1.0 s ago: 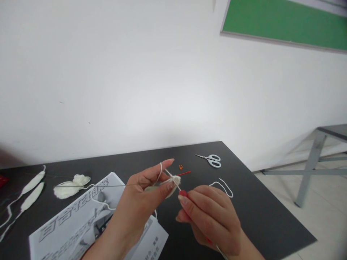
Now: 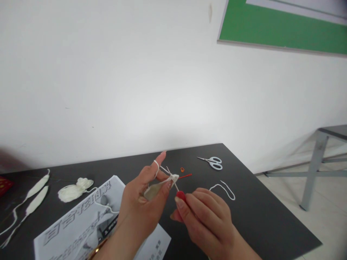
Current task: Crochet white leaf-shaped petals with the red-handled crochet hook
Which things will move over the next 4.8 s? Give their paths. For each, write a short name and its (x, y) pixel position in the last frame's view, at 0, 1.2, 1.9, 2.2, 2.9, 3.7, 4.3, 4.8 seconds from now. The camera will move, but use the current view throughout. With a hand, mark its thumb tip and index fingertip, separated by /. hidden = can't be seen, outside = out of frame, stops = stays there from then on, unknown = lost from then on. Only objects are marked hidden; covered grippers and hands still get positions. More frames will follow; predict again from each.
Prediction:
red-handled crochet hook: (185, 204) (205, 180) (210, 191) (216, 191) (218, 194) (190, 180) (192, 180) (196, 183)
white crocheted petal with thin wire: (163, 186) (167, 187) (164, 204) (161, 210) (163, 229) (170, 194) (172, 195) (175, 200)
left hand: (175, 179)/(170, 163) (178, 181)/(178, 180) (171, 198)/(176, 177) (169, 208)/(178, 188) (168, 237)/(182, 214) (182, 190)/(183, 171) (182, 191)/(181, 170) (185, 199)/(185, 173)
right hand: (179, 207)/(177, 206) (199, 176)/(193, 178) (205, 196)/(199, 190) (214, 197)/(206, 192) (219, 196)/(211, 200) (185, 175)/(184, 177) (182, 181)/(182, 180) (191, 180)/(188, 184)

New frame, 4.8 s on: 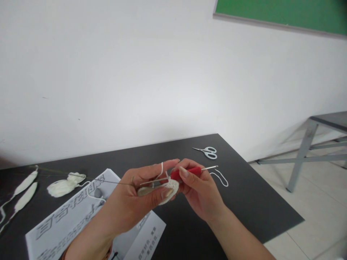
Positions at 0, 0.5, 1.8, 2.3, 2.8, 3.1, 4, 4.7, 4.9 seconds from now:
red-handled crochet hook: (187, 173) (187, 175) (188, 168) (186, 169) (184, 170) (182, 171) (184, 163) (185, 173) (183, 168)
white crocheted petal with thin wire: (165, 191) (164, 192) (177, 191) (167, 185) (155, 177) (157, 176) (154, 180) (155, 181) (154, 190)
left hand: (174, 189)/(176, 162) (176, 191)/(178, 166) (158, 198)/(156, 198) (146, 170)/(163, 165) (155, 177)/(162, 146) (162, 169)/(159, 145) (164, 173)/(160, 142) (163, 174)/(162, 146) (163, 184)/(164, 151)
right hand: (181, 169)/(179, 174) (175, 179)/(178, 174) (179, 171)/(183, 167) unknown

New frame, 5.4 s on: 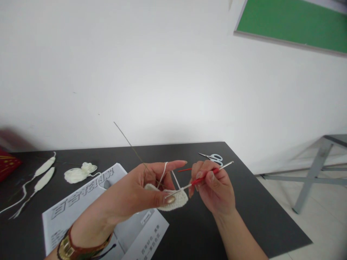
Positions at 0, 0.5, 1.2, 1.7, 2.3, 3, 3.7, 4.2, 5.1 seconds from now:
red-handled crochet hook: (205, 177) (208, 176) (213, 178) (218, 183) (202, 204) (203, 183) (201, 201) (221, 191) (199, 165)
white crocheted petal with thin wire: (169, 200) (171, 204) (168, 206) (165, 202) (166, 182) (167, 173) (166, 172) (166, 187) (167, 177)
left hand: (180, 196)/(185, 164) (179, 202)/(189, 170) (178, 204)/(190, 174) (177, 201)/(188, 184) (175, 177)/(175, 157) (175, 164)/(169, 145) (174, 167)/(174, 147) (176, 184)/(180, 167) (178, 171)/(178, 154)
right hand: (208, 171)/(203, 178) (210, 170)/(206, 178) (217, 172)/(211, 179) (218, 182)/(211, 184) (190, 203)/(185, 196) (196, 185)/(191, 179) (194, 202)/(190, 191) (214, 192)/(206, 189) (199, 157)/(194, 163)

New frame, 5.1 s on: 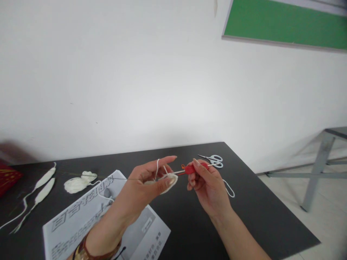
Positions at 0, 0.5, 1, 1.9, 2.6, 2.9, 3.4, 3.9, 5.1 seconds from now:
red-handled crochet hook: (196, 168) (196, 167) (193, 176) (193, 179) (197, 180) (200, 185) (202, 190) (202, 190) (185, 170)
white crocheted petal with thin wire: (164, 183) (163, 179) (164, 181) (155, 187) (150, 197) (150, 204) (151, 205) (152, 205) (160, 188)
left hand: (175, 176)/(175, 158) (175, 173)/(170, 153) (173, 173)/(166, 154) (164, 182)/(166, 164) (161, 194)/(167, 172) (161, 204)/(170, 181) (160, 207)/(170, 182) (162, 206)/(171, 184) (162, 191)/(171, 172)
right hand: (195, 160)/(191, 166) (196, 160)/(190, 164) (188, 173)/(184, 171) (189, 178)/(185, 177) (197, 179)/(194, 180) (200, 187)/(196, 187) (200, 196)/(194, 194) (198, 198)/(194, 195) (184, 165)/(181, 170)

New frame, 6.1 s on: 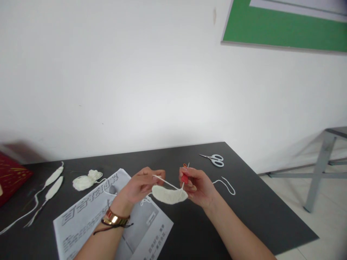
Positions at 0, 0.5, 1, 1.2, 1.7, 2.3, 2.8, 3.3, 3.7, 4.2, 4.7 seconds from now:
red-handled crochet hook: (185, 177) (187, 172) (185, 168) (187, 167) (185, 184) (197, 173) (199, 175) (199, 179) (188, 171) (184, 167) (183, 167)
white crocheted petal with thin wire: (170, 195) (168, 187) (165, 179) (164, 176) (160, 178) (155, 186) (153, 191) (152, 198) (156, 193) (161, 178) (161, 178)
left hand: (162, 179)/(157, 193) (164, 206)/(176, 160) (173, 171)/(162, 150) (171, 168)/(157, 149) (166, 172)/(165, 152) (162, 182)/(165, 154) (161, 188)/(169, 158) (158, 198)/(174, 168) (163, 190)/(169, 161) (170, 174)/(167, 153) (170, 176)/(168, 155)
right hand: (182, 170)/(184, 178) (185, 164)/(185, 170) (185, 161)/(182, 166) (186, 161)/(181, 164) (180, 184)/(174, 180) (196, 174)/(191, 174) (199, 175)/(194, 175) (201, 180)/(196, 181) (189, 163)/(185, 169) (184, 162)/(178, 166) (184, 161)/(178, 164)

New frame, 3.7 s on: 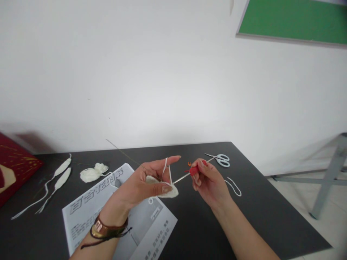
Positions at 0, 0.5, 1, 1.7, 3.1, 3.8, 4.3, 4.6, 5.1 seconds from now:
red-handled crochet hook: (198, 168) (192, 165) (191, 164) (193, 165) (196, 168) (199, 171) (202, 170) (208, 173) (210, 182)
white crocheted petal with thin wire: (164, 189) (169, 175) (169, 174) (168, 177) (167, 178) (167, 177) (169, 189) (169, 193) (168, 192)
left hand: (172, 187)/(178, 158) (178, 171)/(175, 149) (178, 173)/(175, 152) (179, 176)/(175, 152) (175, 177)/(175, 154) (177, 175)/(173, 150) (178, 190)/(182, 165) (178, 194)/(184, 170) (177, 193)/(179, 193)
right hand: (199, 161)/(195, 167) (192, 159)/(186, 163) (193, 158)/(186, 162) (192, 160)/(186, 164) (197, 166)/(192, 167) (198, 169)/(194, 168) (204, 164)/(200, 170) (210, 169)/(205, 176) (208, 182)/(202, 184)

